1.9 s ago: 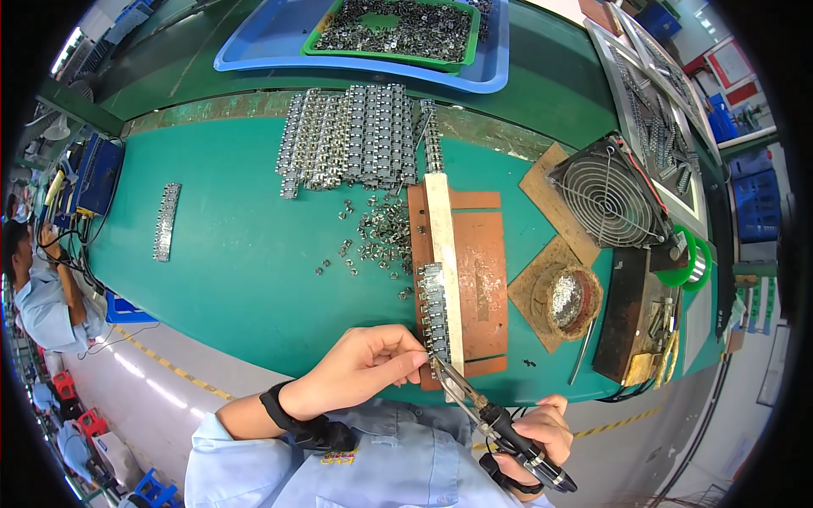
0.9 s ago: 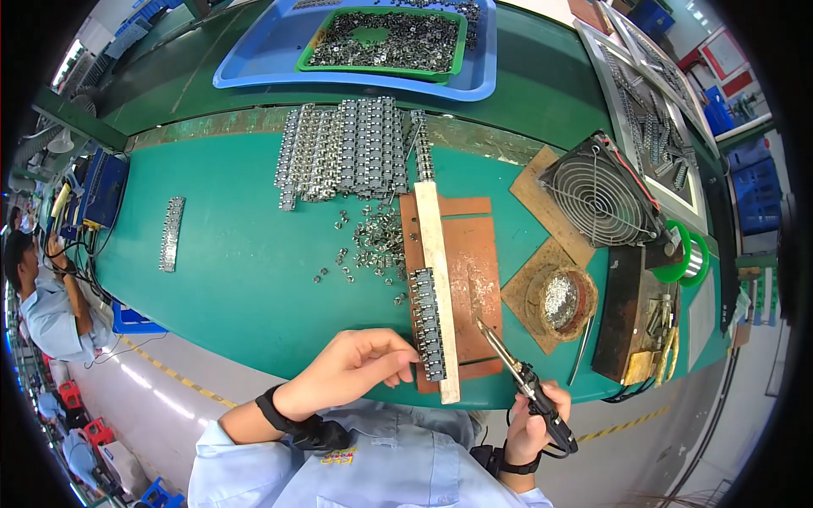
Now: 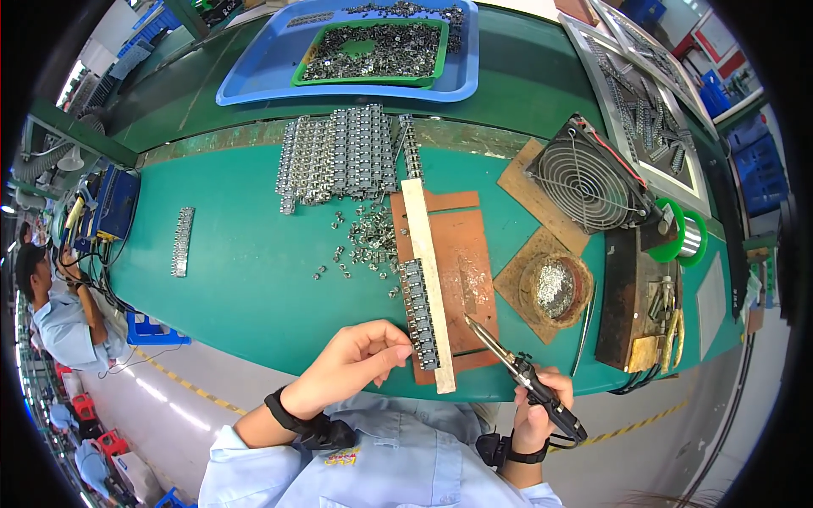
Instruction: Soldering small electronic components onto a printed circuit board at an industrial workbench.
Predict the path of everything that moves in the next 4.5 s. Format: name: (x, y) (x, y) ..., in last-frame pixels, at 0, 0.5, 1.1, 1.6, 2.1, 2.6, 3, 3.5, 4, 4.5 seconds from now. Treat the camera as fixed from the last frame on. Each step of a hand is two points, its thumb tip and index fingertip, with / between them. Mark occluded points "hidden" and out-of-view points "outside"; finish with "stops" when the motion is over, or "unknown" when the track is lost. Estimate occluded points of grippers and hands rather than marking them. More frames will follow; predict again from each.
black-handled soldering iron: (526, 375) (529, 366) (528, 359) (524, 365) (500, 371) (523, 358) (519, 354) (515, 357) (513, 357) hidden
tiny metal component: (413, 349) (369, 324) (323, 294) (344, 307) (366, 321) (391, 335) (411, 337) stops
left hand: (407, 351)/(409, 355) (317, 298)/(308, 288) (318, 298)/(316, 295) (383, 358)/(386, 350) (389, 355)/(395, 351) (383, 339)/(385, 330) (400, 341)/(402, 335) (405, 343)/(405, 314) (407, 344)/(409, 315) (401, 338)/(405, 312)
right hand: (536, 410)/(541, 373) (534, 405)/(538, 361) (531, 394)/(540, 356) (508, 404)/(526, 359) (492, 413)/(512, 374) (509, 402)/(534, 363) (504, 405)/(529, 364) stops

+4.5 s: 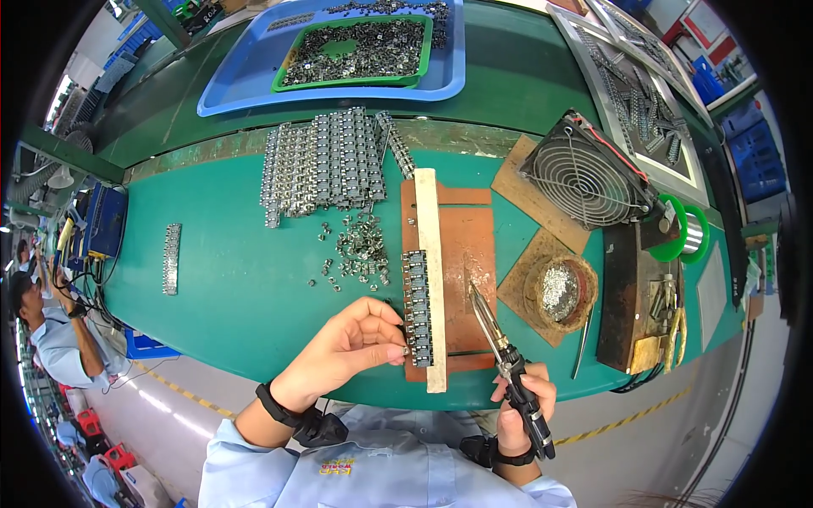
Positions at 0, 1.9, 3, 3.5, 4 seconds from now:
black-handled soldering iron: hidden hidden (490, 415) (487, 415) (531, 383)
left hand: (398, 352)/(400, 325) (406, 356)/(407, 358) stops

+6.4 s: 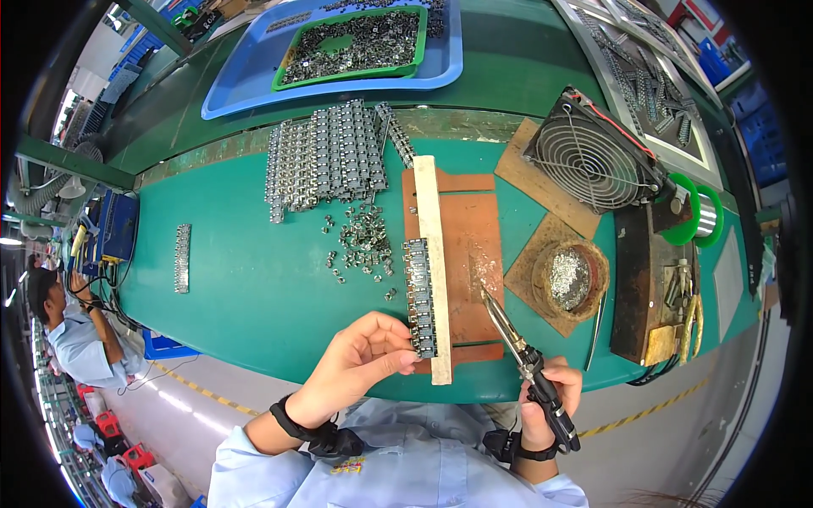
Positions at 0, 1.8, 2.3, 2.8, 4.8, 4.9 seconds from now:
black-handled soldering iron: hidden (494, 421) (490, 419) (491, 421) (565, 386) (563, 367)
left hand: (411, 357)/(406, 341) (411, 356)/(417, 361) stops

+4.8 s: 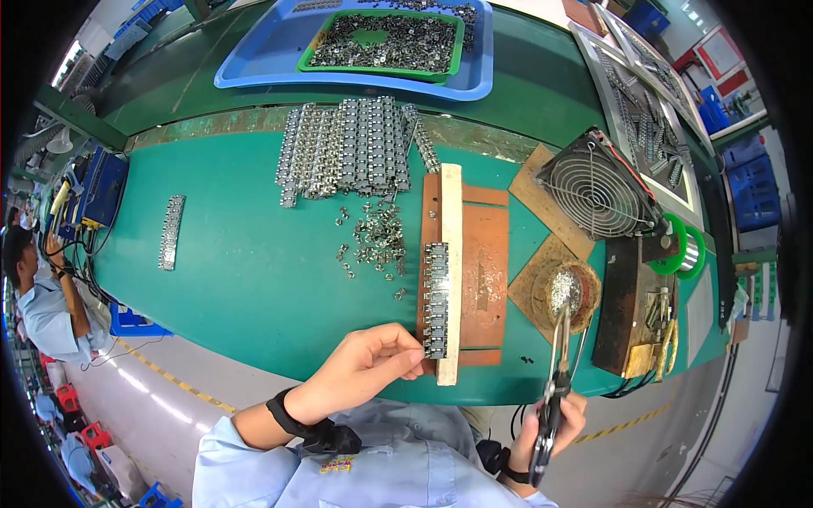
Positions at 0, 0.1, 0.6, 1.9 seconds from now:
black-handled soldering iron: (555, 391) (552, 374) (538, 361) (533, 361)
left hand: (417, 356)/(420, 360) (416, 357)/(419, 360) (426, 369)/(422, 325) (440, 359)/(439, 330)
right hand: (515, 423)/(550, 403) (526, 396)/(561, 382) (513, 387)/(546, 364) (510, 388)/(542, 365)

